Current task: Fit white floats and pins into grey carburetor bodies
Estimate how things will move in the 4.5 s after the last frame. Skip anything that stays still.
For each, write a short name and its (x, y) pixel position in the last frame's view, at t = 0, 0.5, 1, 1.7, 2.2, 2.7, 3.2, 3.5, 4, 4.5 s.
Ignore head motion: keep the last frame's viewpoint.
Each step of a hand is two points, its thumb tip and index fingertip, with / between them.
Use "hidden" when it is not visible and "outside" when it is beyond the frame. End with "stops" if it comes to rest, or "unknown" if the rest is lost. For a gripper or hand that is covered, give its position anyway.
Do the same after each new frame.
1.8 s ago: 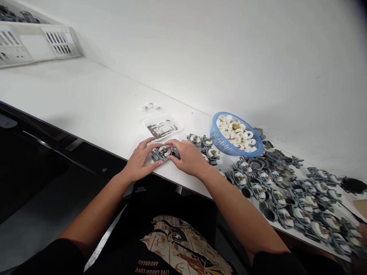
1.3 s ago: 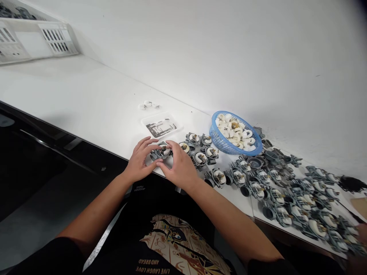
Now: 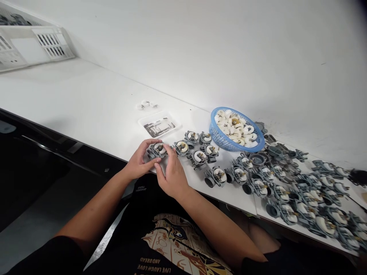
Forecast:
thin metal pin: hidden hidden hidden hidden (190, 123) (166, 158) stops
left hand: (160, 158)/(159, 142) (161, 158)/(155, 147) (163, 156)/(153, 144) (162, 154)/(153, 141) (162, 156)/(155, 142) (156, 156)/(156, 143) (158, 158)/(155, 145) (158, 157)/(151, 151) (159, 158)/(151, 151) (159, 157)/(148, 150)
right hand: (157, 164)/(165, 143) (169, 144)/(168, 128) (160, 131)/(160, 128) (161, 124)/(159, 125) (189, 123)/(186, 124) (170, 160)/(168, 159) (169, 159)/(169, 156) (170, 160)/(170, 156) (169, 160)/(169, 157) (169, 161)/(168, 161)

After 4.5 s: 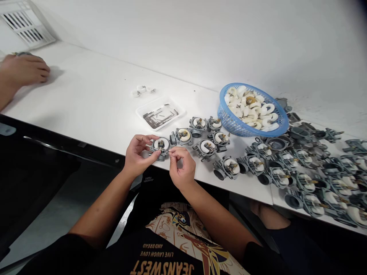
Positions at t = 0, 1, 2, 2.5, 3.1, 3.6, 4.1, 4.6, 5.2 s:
thin metal pin: (168, 151) (168, 153) (165, 153) (162, 153) (159, 152) (159, 153) hidden hidden hidden
left hand: (161, 151)/(148, 145) (160, 153)/(147, 142) (160, 154)/(148, 143) (159, 154)/(149, 144) (159, 154)/(151, 143) (159, 154)/(151, 145) (160, 154)/(153, 142) (163, 153)/(163, 140) (160, 151)/(161, 136)
right hand: (173, 155)/(171, 156) (172, 157)/(172, 159) (168, 155)/(172, 155) (165, 154)/(166, 152) (165, 154)/(164, 156) (165, 155)/(163, 159) (161, 160)/(166, 160) (159, 168)/(163, 169) (161, 166)/(165, 166)

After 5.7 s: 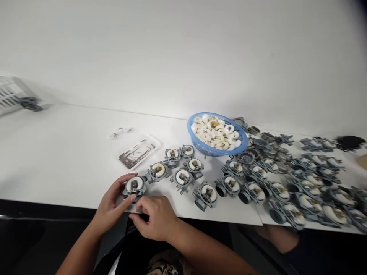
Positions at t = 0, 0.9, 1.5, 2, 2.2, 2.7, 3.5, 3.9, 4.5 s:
grey carburetor body with white float: (135, 187) (135, 189) (133, 189) (116, 182) (120, 144) (173, 125) (179, 132) (181, 130) (176, 132)
left hand: (133, 192)/(134, 177) (138, 197)/(134, 177) (138, 197)/(132, 178) (125, 187)/(114, 170) (133, 151)/(115, 133) (176, 132)/(169, 121) (181, 137)/(175, 127) (183, 138)/(177, 127) (180, 139)/(174, 128)
right hand: (131, 218)/(137, 211) (128, 217)/(136, 214) (128, 217)/(136, 211) (128, 218)/(136, 212) (121, 227)/(134, 220) (119, 238)/(133, 223) (126, 231)/(138, 224) (128, 229)/(138, 223) (123, 240)/(137, 225)

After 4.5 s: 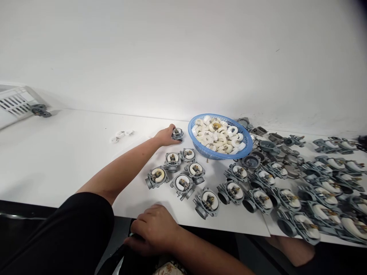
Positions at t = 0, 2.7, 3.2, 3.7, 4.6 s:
grey carburetor body: (40, 110) (28, 127) (27, 153) (111, 198) (121, 209)
left hand: (181, 142)/(175, 130) (42, 125)/(28, 129) (23, 153)/(33, 157) (106, 181)/(121, 178) (130, 184)/(127, 194)

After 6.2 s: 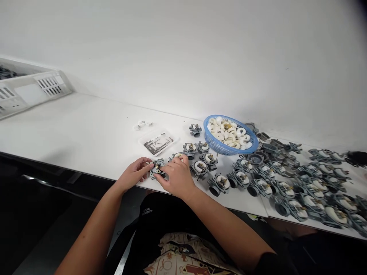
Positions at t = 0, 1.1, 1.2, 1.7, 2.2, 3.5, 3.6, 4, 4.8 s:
grey carburetor body: (158, 169) (159, 164) (158, 164) (159, 165) (160, 162) (160, 162) (161, 160) (158, 160) (157, 160)
white plastic float: hidden hidden hidden hidden (236, 133) (165, 155) (166, 151) (165, 148) (165, 153)
left hand: (154, 165)/(153, 165) (156, 169)/(154, 157) (156, 169)/(154, 157) (152, 170)/(151, 159) (158, 170)/(150, 158) (163, 172)/(151, 154) (164, 170)/(150, 152) (156, 168)/(152, 153) (156, 165)/(155, 155)
right hand: (155, 174)/(161, 172) (224, 130)/(221, 128) (238, 123)/(238, 122) (227, 141)/(230, 136) (231, 134)/(235, 134) (172, 157)/(164, 157) (171, 154)/(164, 153) (168, 151)/(164, 149) (167, 155)/(161, 153)

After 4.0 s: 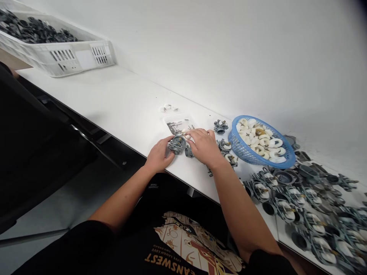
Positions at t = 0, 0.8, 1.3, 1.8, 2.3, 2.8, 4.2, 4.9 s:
white plastic float: (188, 135) (186, 140) (184, 137) (176, 150) (151, 128) (160, 127) hidden (175, 138)
left hand: (173, 151)/(173, 137) (174, 149)/(175, 139) (171, 152)/(168, 132) (172, 157)/(173, 153) (151, 130)/(147, 128) (160, 128)/(158, 125) unknown
right hand: (189, 139)/(185, 136) (187, 142)/(181, 139) (184, 142)/(182, 140) (176, 155)/(174, 157) (220, 176)/(228, 173) (234, 191)/(242, 191) (230, 194)/(240, 187) (183, 179)/(186, 172)

